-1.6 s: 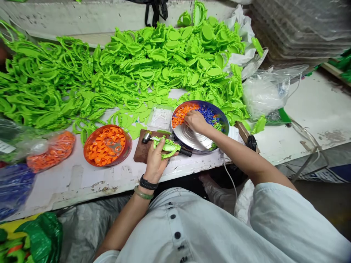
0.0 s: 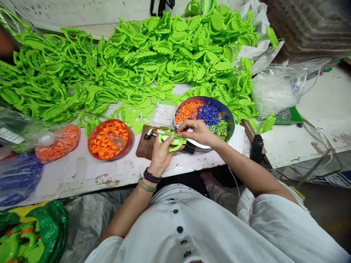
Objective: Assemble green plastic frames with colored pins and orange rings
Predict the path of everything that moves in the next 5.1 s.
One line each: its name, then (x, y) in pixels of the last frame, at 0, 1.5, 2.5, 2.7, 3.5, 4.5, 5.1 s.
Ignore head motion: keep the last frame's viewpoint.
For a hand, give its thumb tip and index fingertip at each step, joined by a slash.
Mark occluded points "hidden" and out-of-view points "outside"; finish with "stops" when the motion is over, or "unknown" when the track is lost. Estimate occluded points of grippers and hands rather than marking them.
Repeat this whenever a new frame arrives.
green plastic frame: (173, 140) (149, 136) (151, 132) (159, 133) (164, 134) (160, 136) (141, 135)
small orange pin: (178, 134) (152, 130) (154, 125) (162, 126) (168, 128) hidden hidden
left hand: (177, 135)/(169, 131) (152, 130)/(144, 127) (155, 125)/(149, 124) (164, 127)/(158, 124) (154, 124)/(160, 126) (160, 129)/(156, 127) (141, 127)/(137, 127)
right hand: (177, 136)/(178, 134) (165, 98)/(165, 96) (192, 118)/(191, 120) (194, 127)/(193, 129) (166, 123)/(167, 124) (165, 129)/(161, 129) (167, 89)/(163, 84)

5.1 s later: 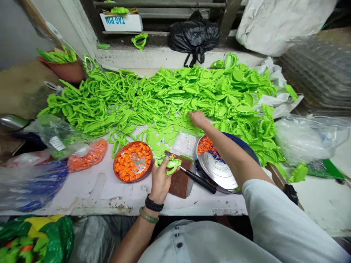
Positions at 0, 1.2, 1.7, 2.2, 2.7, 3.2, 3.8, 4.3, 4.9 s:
green plastic frame: (169, 163) (165, 164) (166, 171) (163, 178) (167, 182) (167, 181) (118, 202) (135, 200) (165, 193)
small black-handled hammer: (193, 176) (193, 176) (193, 176) (187, 169) (185, 178) (195, 187) hidden hidden hidden
green oval plate: hidden (168, 158) (167, 165) (163, 175) (168, 181) (168, 180) (117, 200) (136, 202) (167, 198)
orange ring: hidden hidden hidden hidden hidden hidden hidden (149, 167) (168, 176)
left hand: (172, 157)/(164, 154) (147, 157)/(161, 150) (150, 162)/(163, 158) (163, 176)/(160, 169) (169, 178)/(162, 174) (168, 177)/(161, 175) (112, 199)/(112, 190) (128, 193)/(137, 185) (167, 195)/(164, 184)
right hand: (192, 120)/(189, 115) (170, 163)/(165, 154) (170, 172)/(165, 162) (182, 172)/(180, 164) (182, 179)/(176, 174) (199, 192)/(187, 176) (139, 171)/(140, 168) (148, 171)/(148, 162) (171, 183)/(165, 168)

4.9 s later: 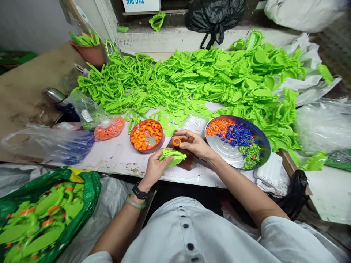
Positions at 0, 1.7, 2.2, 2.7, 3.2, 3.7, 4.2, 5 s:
green plastic frame: (173, 156) (167, 173) hidden hidden hidden hidden hidden hidden
green plastic frame: hidden hidden hidden (123, 110) (164, 137) (176, 139) (182, 143) (175, 137)
green oval plate: (174, 160) (168, 176) hidden hidden hidden hidden hidden hidden
green oval plate: hidden hidden hidden hidden (180, 109) (181, 134) (185, 137) (177, 133)
orange ring: (177, 142) (166, 161) hidden hidden hidden hidden hidden hidden
left hand: (175, 156)/(173, 151) (170, 163)/(168, 161) (95, 134)/(96, 140) (126, 110)/(123, 110) (162, 128)/(160, 131) (176, 135)/(172, 131) (181, 139)/(176, 133) (175, 137)/(171, 135)
right hand: (179, 147)/(175, 136) (167, 169)/(162, 165) (175, 161)/(168, 154) (185, 119)/(182, 119) (178, 109)/(181, 112) (178, 141)/(181, 137) (181, 146)/(185, 144) (181, 141)/(180, 147)

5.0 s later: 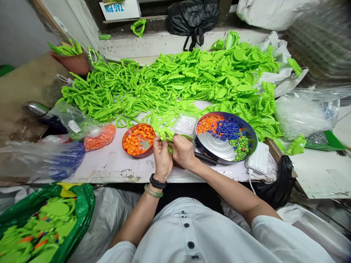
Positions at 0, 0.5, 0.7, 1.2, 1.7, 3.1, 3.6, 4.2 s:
green plastic frame: (166, 138) (175, 141) (174, 140) (182, 146) (198, 152) (186, 149) (190, 154) (195, 153)
green oval plate: (168, 134) (174, 138) (174, 138) (182, 145) (198, 150) (186, 148) (190, 150) (195, 152)
left hand: (166, 139)/(162, 137) (170, 137)/(169, 134) (175, 140)/(170, 136) (176, 136)/(182, 138) (191, 142)/(196, 141) (182, 143)/(182, 138) (190, 149)/(188, 138) (191, 148)/(192, 139)
right hand: (173, 141)/(173, 148) (172, 142)/(174, 134) (176, 142)/(178, 140) (231, 136)/(227, 137) (219, 134)/(218, 136) (185, 127)/(184, 127) (186, 142)/(184, 142) (228, 139)/(226, 140)

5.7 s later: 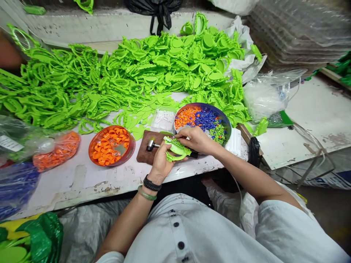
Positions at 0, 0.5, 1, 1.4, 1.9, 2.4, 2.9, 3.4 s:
green plastic frame: (177, 149) (177, 152) (169, 148) (171, 146) (170, 146) (167, 146) (166, 145) (163, 145)
green oval plate: (177, 148) (178, 153) (170, 148) (173, 146) (171, 146) (169, 145) (167, 145) (165, 145)
left hand: (173, 145)/(173, 139) (178, 142)/(172, 143) (168, 138)/(165, 139) (172, 138)/(167, 138) (176, 142)/(167, 138) (175, 141)/(166, 139) (164, 140)/(162, 139) (163, 142)/(158, 138)
right hand: (179, 139)/(174, 140) (180, 139)/(174, 139) (187, 126)/(186, 127) (176, 139)/(177, 136) (176, 142)/(177, 142) (201, 128)/(199, 130) (182, 129)/(178, 128) (166, 135)/(162, 136)

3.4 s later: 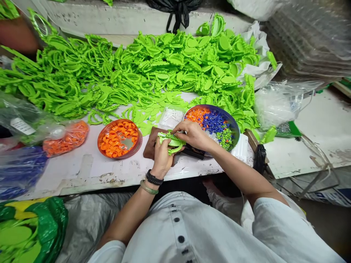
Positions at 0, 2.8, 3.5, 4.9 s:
green plastic frame: (173, 142) (141, 134) (146, 140) (155, 152)
small black-handled hammer: (185, 150) (185, 150) (185, 150) (179, 141)
green oval plate: hidden hidden (148, 132) (155, 151)
left hand: (173, 139)/(167, 135) (139, 125)/(136, 126) (126, 134)/(142, 127) (154, 148)/(149, 147)

